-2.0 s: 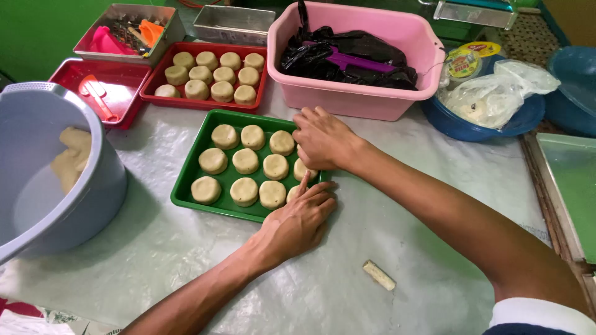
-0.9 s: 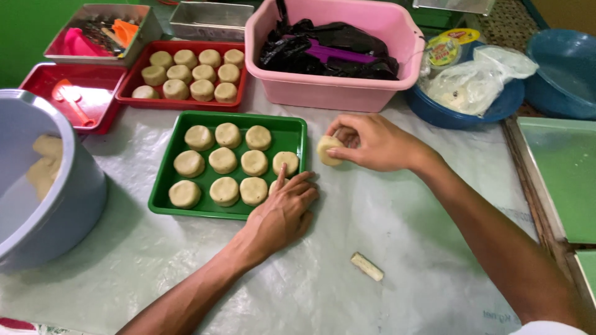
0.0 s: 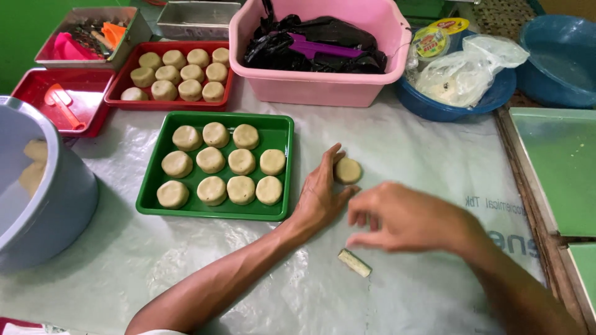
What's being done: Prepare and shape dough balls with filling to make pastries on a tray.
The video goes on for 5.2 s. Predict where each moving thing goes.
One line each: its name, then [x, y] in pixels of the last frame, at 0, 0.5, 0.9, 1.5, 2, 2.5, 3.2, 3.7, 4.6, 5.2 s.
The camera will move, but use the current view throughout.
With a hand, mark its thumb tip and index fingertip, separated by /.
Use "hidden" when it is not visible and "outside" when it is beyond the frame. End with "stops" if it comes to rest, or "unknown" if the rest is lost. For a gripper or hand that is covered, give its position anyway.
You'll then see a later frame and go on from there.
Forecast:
small white stick tool: [355, 262] [351, 237] [371, 162] [369, 161] [352, 163] [351, 165] stops
right hand: [350, 242]/[360, 231] [348, 241]/[345, 233] [375, 163]/[374, 142] [362, 167]/[364, 156] [349, 167]/[343, 156] [349, 173]/[344, 161] [344, 174]/[346, 164] [346, 177]/[339, 166] [352, 169]/[341, 159] [346, 171]/[350, 165]

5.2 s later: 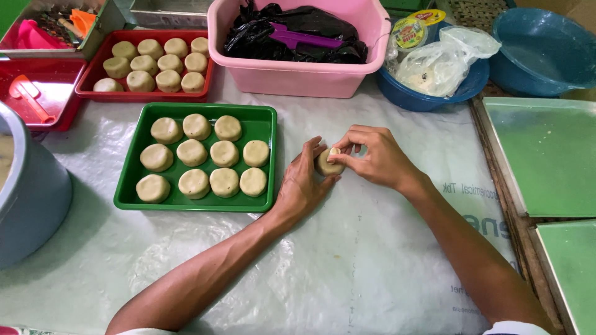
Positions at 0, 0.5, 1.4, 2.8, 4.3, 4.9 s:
small white stick tool: [333, 154] [332, 156] [334, 157] [334, 158] [347, 142] [363, 165]
left hand: [335, 181]/[320, 140] [336, 180]/[320, 139] [335, 180]/[321, 139] [335, 181]/[320, 141] [338, 181]/[330, 165] [337, 176]/[324, 151]
right hand: [331, 158]/[335, 151] [333, 160]/[326, 155] [336, 162]/[335, 155] [336, 164]/[331, 156] [348, 148]/[347, 133] [362, 161]/[358, 154]

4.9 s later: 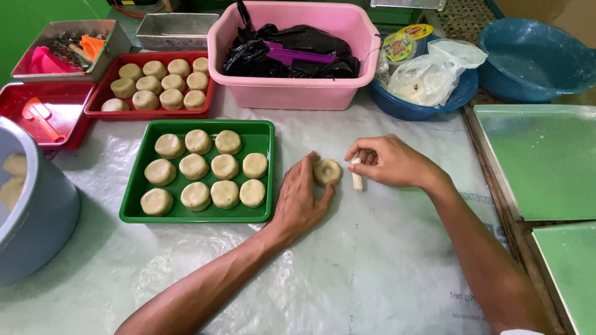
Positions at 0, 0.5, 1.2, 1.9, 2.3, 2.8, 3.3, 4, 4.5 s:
round dough piece: [327, 171] [329, 175] [342, 128] [500, 125] [491, 128] stops
small white stick tool: [357, 174] [348, 204] stops
left hand: [333, 185]/[319, 162] [327, 181]/[319, 170] [329, 128]/[305, 109] [481, 211]/[505, 185] [506, 222]/[526, 191] [504, 229]/[526, 189] [505, 226]/[527, 194] [511, 235]/[530, 189] [506, 243]/[526, 191]
right hand: [355, 170]/[352, 163] [344, 173]/[345, 165] [348, 125]/[343, 115] [507, 111]/[507, 117] [498, 117]/[498, 121] [531, 159]/[525, 147] [538, 171]/[528, 165] [577, 231]/[559, 222] [571, 229]/[554, 224]

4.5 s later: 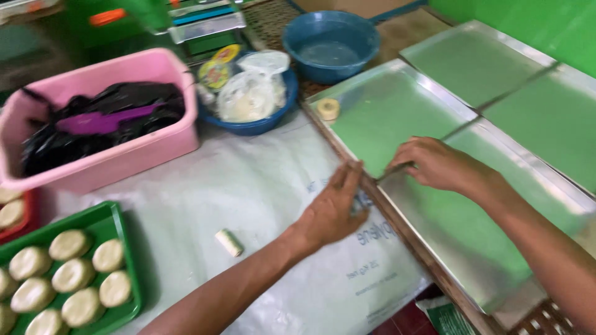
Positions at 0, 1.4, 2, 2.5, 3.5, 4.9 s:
small white stick tool: [229, 243] [229, 243] [229, 243] [229, 243] [229, 243] [190, 212]
round dough piece: [70, 245] [60, 256] [59, 248] [168, 209] [190, 216] [200, 221]
left hand: [365, 213]/[360, 163] [149, 296]/[153, 279] [159, 290]/[163, 269] [158, 268]/[123, 243] [196, 221]/[184, 209] [212, 231]/[187, 210]
right hand: [408, 173]/[396, 174] [78, 251]/[43, 252] [62, 257]/[39, 247] [163, 204]/[158, 193] [197, 240]/[175, 194] [190, 217]/[182, 208]

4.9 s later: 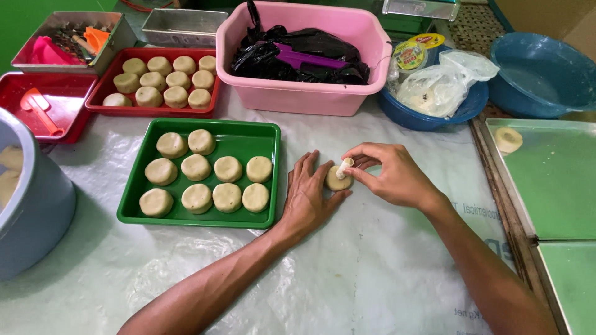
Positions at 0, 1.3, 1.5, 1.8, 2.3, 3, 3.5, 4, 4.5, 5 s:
small white stick tool: [345, 167] [342, 173] stops
right hand: [350, 171]/[345, 160] [343, 175]/[340, 169] [340, 177]/[344, 172] [339, 179]/[344, 175] [341, 182]/[343, 176] [341, 187]/[341, 182] [337, 181]/[347, 176] [338, 183]/[347, 176] [339, 184]/[347, 177] [337, 187]/[342, 179]

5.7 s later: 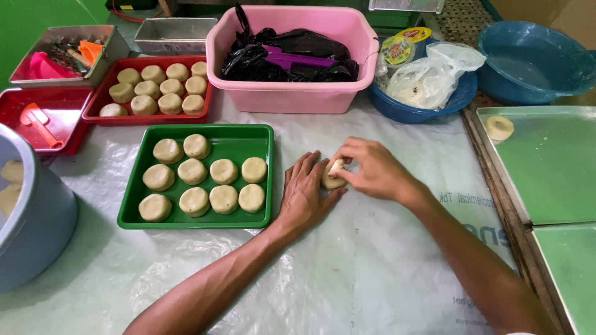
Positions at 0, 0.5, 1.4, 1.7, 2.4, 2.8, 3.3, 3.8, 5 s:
small white stick tool: [336, 167] [364, 187] stops
round dough piece: [332, 176] [334, 176] [332, 178] [332, 178] [333, 179] [336, 165] [487, 81] [530, 124] [520, 125]
left hand: [345, 192]/[329, 161] [345, 193]/[333, 178] [347, 216]/[316, 175] [349, 216]/[316, 176] [332, 192]/[320, 178] [322, 175]/[305, 153] [341, 188]/[336, 179] [347, 195]/[340, 186] [345, 197]/[338, 189]
right hand: [336, 175]/[337, 166] [364, 189]/[366, 182] [353, 183]/[351, 176] [348, 188]/[336, 166] [335, 186]/[336, 169] [338, 167]/[333, 155] [488, 76]/[481, 61] [534, 114]/[532, 118] [534, 119]/[530, 118]

